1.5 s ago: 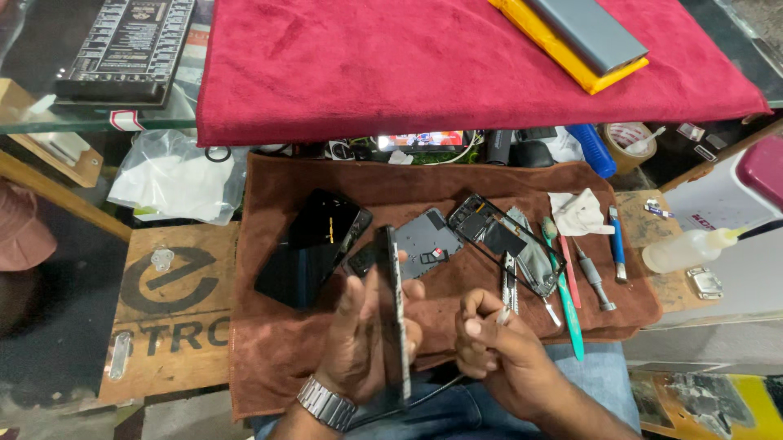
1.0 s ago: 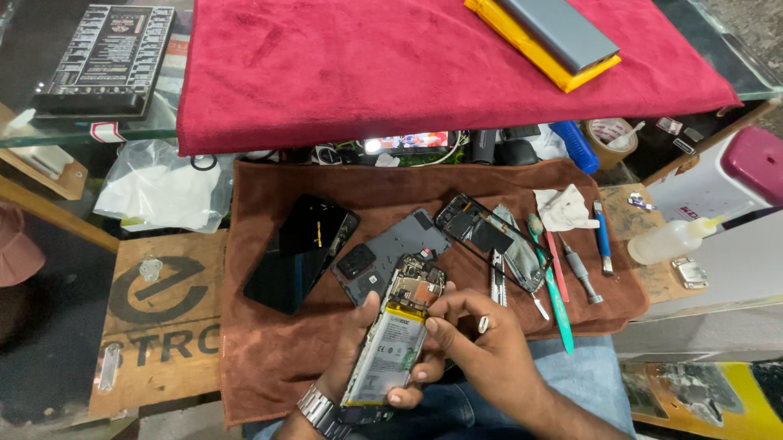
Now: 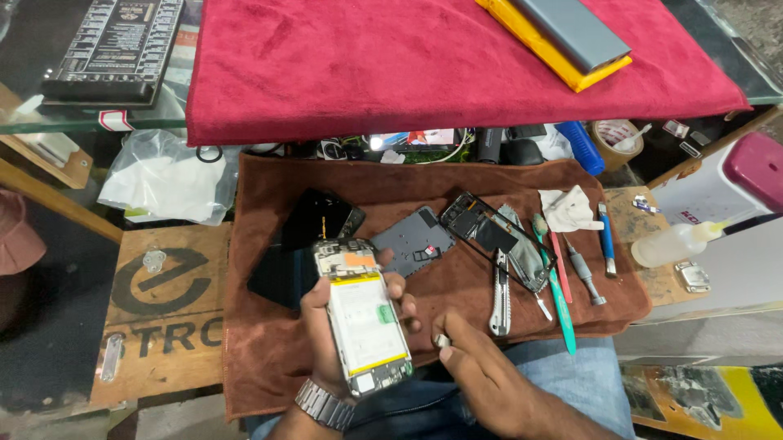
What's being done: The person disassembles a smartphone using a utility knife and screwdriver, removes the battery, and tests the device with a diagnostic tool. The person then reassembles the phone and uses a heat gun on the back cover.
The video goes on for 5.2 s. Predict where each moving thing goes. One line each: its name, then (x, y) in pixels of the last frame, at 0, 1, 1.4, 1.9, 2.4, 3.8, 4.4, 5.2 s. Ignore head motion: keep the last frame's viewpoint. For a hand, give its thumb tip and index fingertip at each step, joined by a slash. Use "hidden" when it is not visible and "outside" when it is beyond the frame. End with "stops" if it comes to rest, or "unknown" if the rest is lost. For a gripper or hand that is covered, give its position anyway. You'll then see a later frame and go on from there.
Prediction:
opened smartphone body with screen: (362, 318) (352, 304) (354, 306) (384, 318) (407, 325) (405, 302) stops
white phone battery with yellow edges: (366, 323) (362, 309) (366, 312) (393, 334) (410, 347) hidden hidden hidden
dark charging cable with white plug: (442, 341) (414, 351) (417, 356) (419, 399) (422, 408) (419, 385) stops
left hand: (324, 278)/(389, 259) (313, 291)/(349, 252) (321, 295)/(360, 257) (319, 283)/(401, 252) (359, 299)/(430, 287) (382, 274)/(394, 277) (383, 277)/(398, 274) (370, 266)/(394, 286)
right hand: (447, 350)/(441, 349) (425, 353)/(417, 382) (425, 354)/(419, 381) (428, 371)/(436, 296) (423, 368)/(432, 294) (426, 330)/(403, 314) (428, 331)/(406, 315) (428, 331)/(407, 319)

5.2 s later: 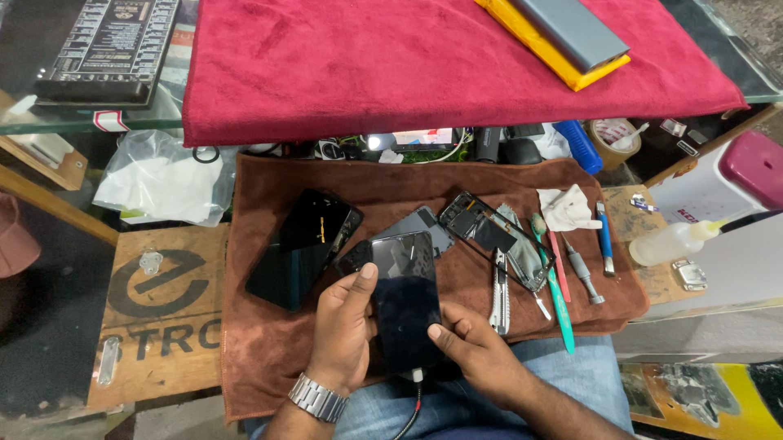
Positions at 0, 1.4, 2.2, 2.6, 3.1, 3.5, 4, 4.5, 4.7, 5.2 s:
left hand: (370, 266)/(393, 286) (372, 268)/(387, 286) (375, 269)/(389, 282) (374, 269)/(391, 276) (377, 272)/(389, 272) stops
right hand: (427, 330)/(406, 319) (427, 330)/(404, 317) (427, 330)/(405, 317) (426, 332)/(407, 318) (425, 335)/(404, 316) (425, 336)/(404, 318) (426, 336)/(407, 320) (424, 341)/(408, 330) (422, 341)/(406, 330) (424, 341)/(425, 346)

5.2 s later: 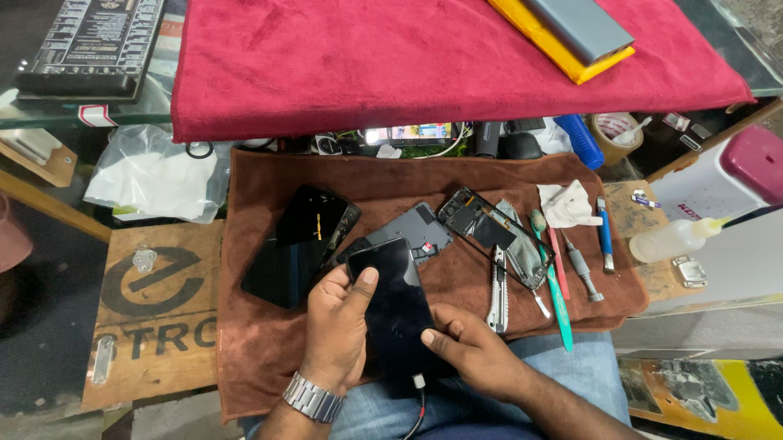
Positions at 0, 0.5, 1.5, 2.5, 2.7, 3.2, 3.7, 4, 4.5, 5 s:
opened smartphone body with screen: (395, 309) (419, 323) (423, 327) (414, 319) (414, 319) (425, 303) (331, 297) (329, 292) (344, 295) (418, 336)
white phone battery with yellow edges: hidden hidden hidden hidden hidden hidden (346, 307) (348, 300) (356, 305) (416, 357)
dark charging cable with white plug: (421, 390) (425, 402) (426, 408) (421, 401) (422, 402) (422, 387) (391, 357) (402, 339) (454, 299) hidden
left hand: (372, 271)/(384, 268) (406, 287)/(418, 273) (411, 289)/(417, 278) (393, 278)/(392, 270) (394, 277)/(393, 271) (398, 280)/(404, 268) (295, 281)/(340, 245) (305, 282)/(330, 238) (282, 280)/(361, 238) (369, 309)/(449, 314)
right hand: (422, 338)/(424, 342) (441, 280)/(426, 263) (439, 280)/(427, 275) (432, 302)/(421, 308) (430, 300)/(422, 309) (442, 287)/(429, 295) (395, 362)/(383, 369) (395, 348)/(383, 355) (434, 310)/(437, 300) (456, 310)/(460, 303)

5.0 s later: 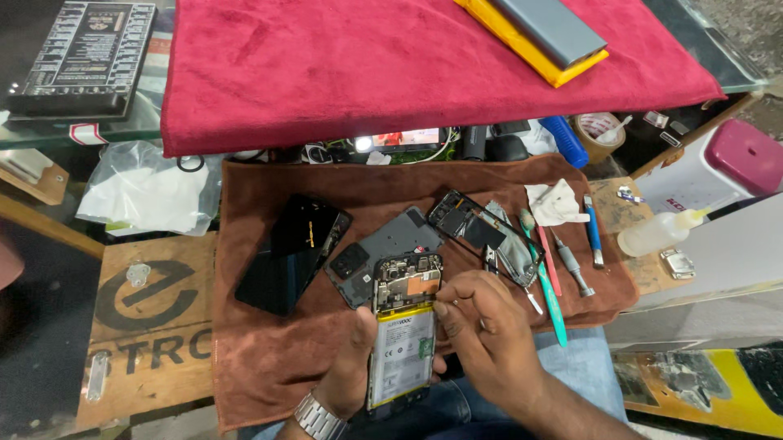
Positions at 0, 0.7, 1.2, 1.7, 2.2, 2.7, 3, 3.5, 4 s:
opened smartphone body with screen: (404, 335) (409, 334) (395, 320) (393, 314) (406, 319) (395, 317) stops
white phone battery with yellow edges: (403, 356) (407, 356) (397, 337) (395, 334) (406, 336) (397, 334) (391, 333) (397, 340) (395, 338)
left hand: (354, 310)/(434, 312) (367, 313)/(436, 311) (349, 295)/(421, 292) (350, 295)/(418, 295) (377, 309)/(421, 295) (356, 295)/(419, 296) (346, 290)/(414, 284) (397, 313)/(428, 305) (375, 300)/(424, 301)
right hand: (440, 307)/(444, 300) (432, 313)/(441, 305) (427, 327)/(434, 324) (416, 328)/(424, 318) (420, 334)/(428, 331) (417, 327)/(420, 327) (418, 324)/(424, 300) (428, 334)/(421, 270) (420, 333)/(415, 265)

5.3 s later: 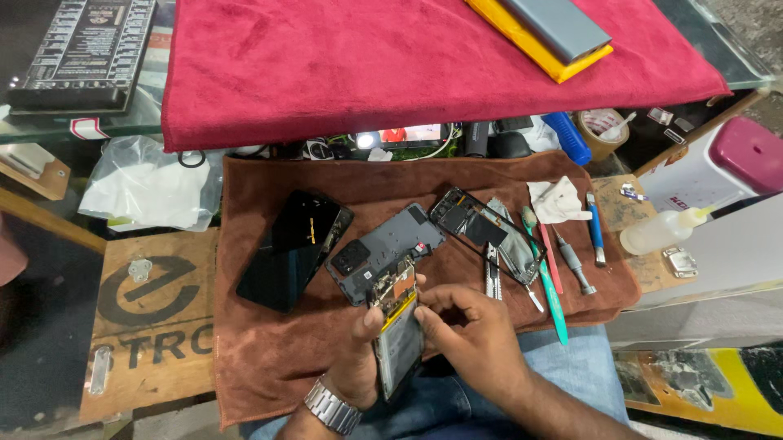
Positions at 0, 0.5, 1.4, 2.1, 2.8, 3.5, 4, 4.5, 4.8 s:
opened smartphone body with screen: (396, 328) (396, 329) (390, 329) (391, 327) (391, 334) (472, 393) (431, 355) (427, 356) (435, 367)
white phone battery with yellow edges: (400, 345) (399, 345) (392, 345) (393, 344) (395, 352) hidden hidden (436, 365) (444, 376)
left hand: (372, 312)/(422, 282) (368, 303)/(427, 288) (357, 301)/(408, 284) (356, 290)/(414, 294) (367, 292)/(418, 290) (498, 408)/(519, 406) (435, 357)/(437, 310) (446, 384)/(441, 325) (431, 408)/(440, 343)
right hand: (421, 317)/(418, 304) (426, 311)/(428, 313) (413, 338)/(423, 338) (412, 340)/(416, 265) (418, 344)/(405, 272) (421, 387)/(413, 384) (444, 394)/(468, 406) (445, 428)/(456, 434) (436, 431)/(485, 434)

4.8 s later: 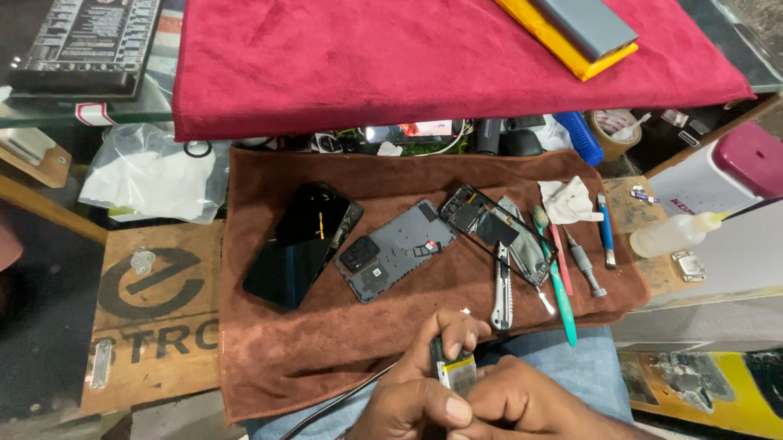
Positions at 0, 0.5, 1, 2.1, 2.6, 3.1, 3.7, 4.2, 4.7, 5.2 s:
opened smartphone body with screen: (450, 369) (436, 395) (475, 392) (398, 54) (397, 44) stops
white phone battery with yellow edges: (460, 379) (504, 411) (525, 398) hidden (520, 347) (534, 361) (615, 412) (593, 428) (549, 427) (509, 416)
black battery tester board with white print: (88, 40) (88, 40) (88, 40) (88, 40) (137, 93) (179, 137) (464, 336) (466, 339) (481, 346) (458, 334)
left hand: (449, 413)/(455, 345) (402, 393)/(420, 341) (438, 376)/(483, 331) outside/(381, 13) unknown
right hand: (452, 436)/(500, 439) outside/(550, 434) (532, 361)/(487, 337) (526, 348)/(508, 321) (549, 319)/(511, 309) (545, 331)/(519, 304) (571, 351)/(535, 390) (555, 342)/(530, 402) (508, 375)/(499, 427) (502, 432)/(475, 393)

